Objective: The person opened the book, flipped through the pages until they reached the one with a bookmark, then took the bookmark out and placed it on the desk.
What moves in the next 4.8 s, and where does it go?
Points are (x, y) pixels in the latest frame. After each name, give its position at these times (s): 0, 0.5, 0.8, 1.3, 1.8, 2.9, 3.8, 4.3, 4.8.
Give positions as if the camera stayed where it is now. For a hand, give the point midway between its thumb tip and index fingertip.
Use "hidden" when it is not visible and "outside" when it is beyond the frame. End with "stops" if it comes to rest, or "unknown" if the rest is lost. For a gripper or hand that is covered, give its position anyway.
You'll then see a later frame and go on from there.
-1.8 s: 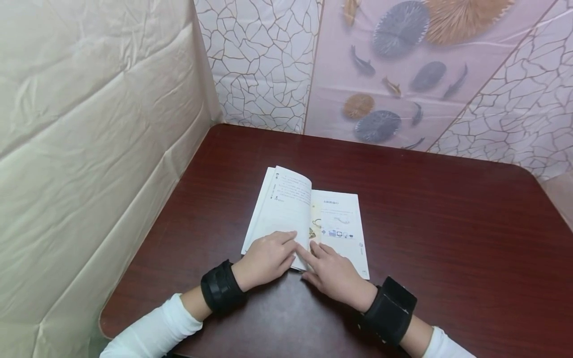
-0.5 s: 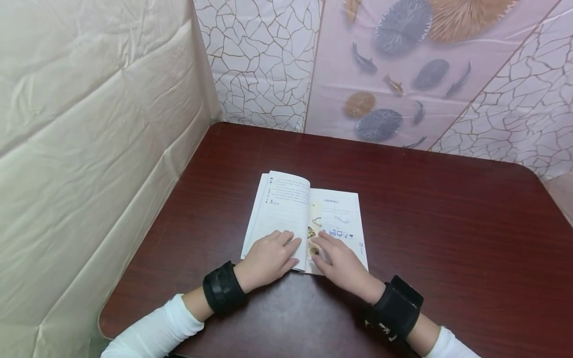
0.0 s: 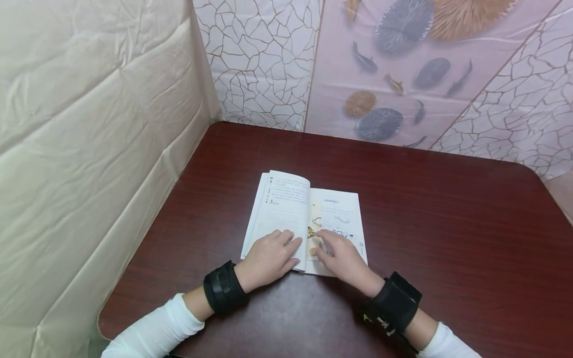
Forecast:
cream illustrated bookmark: (314, 230) (314, 230) (314, 231) (315, 231) (314, 230) (317, 233) (340, 239) (361, 236) (377, 233)
right hand: (319, 241) (321, 233) (322, 232) (324, 230) (319, 231) (326, 226) (351, 233) (373, 233) (388, 232)

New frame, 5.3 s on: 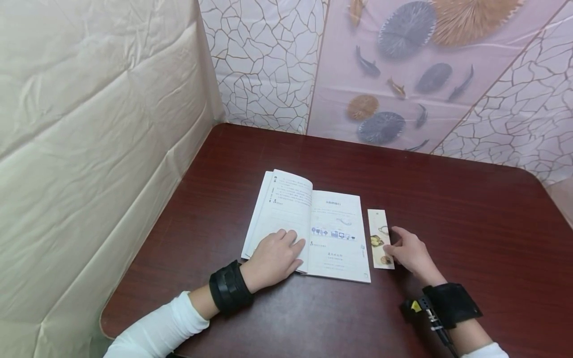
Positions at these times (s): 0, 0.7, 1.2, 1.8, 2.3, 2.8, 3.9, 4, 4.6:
purple paperback book: (307, 227) (307, 227) (308, 228) (308, 228) (309, 227) (309, 227) (314, 225) (316, 224) (330, 225)
left hand: (308, 249) (308, 250) (308, 250) (308, 250) (303, 243) (294, 234) (293, 219) (295, 219) (322, 224)
right hand: (393, 238) (392, 242) (390, 240) (352, 248) (349, 255) (349, 256) unknown

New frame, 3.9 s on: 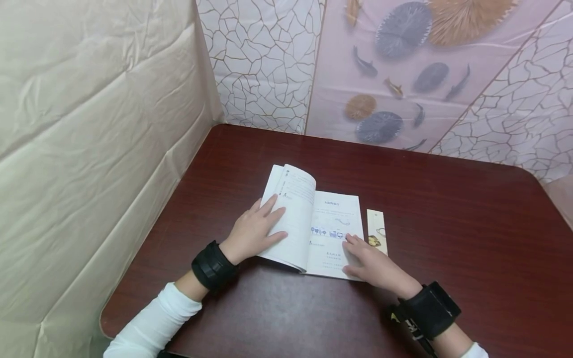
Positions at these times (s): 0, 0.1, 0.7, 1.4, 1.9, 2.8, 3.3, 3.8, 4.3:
purple paperback book: (312, 225) (314, 224) (327, 224) (332, 226) (334, 231) stops
left hand: (291, 219) (294, 219) (320, 223) (359, 240) (356, 259) (345, 269) (344, 269) (344, 269) (335, 249)

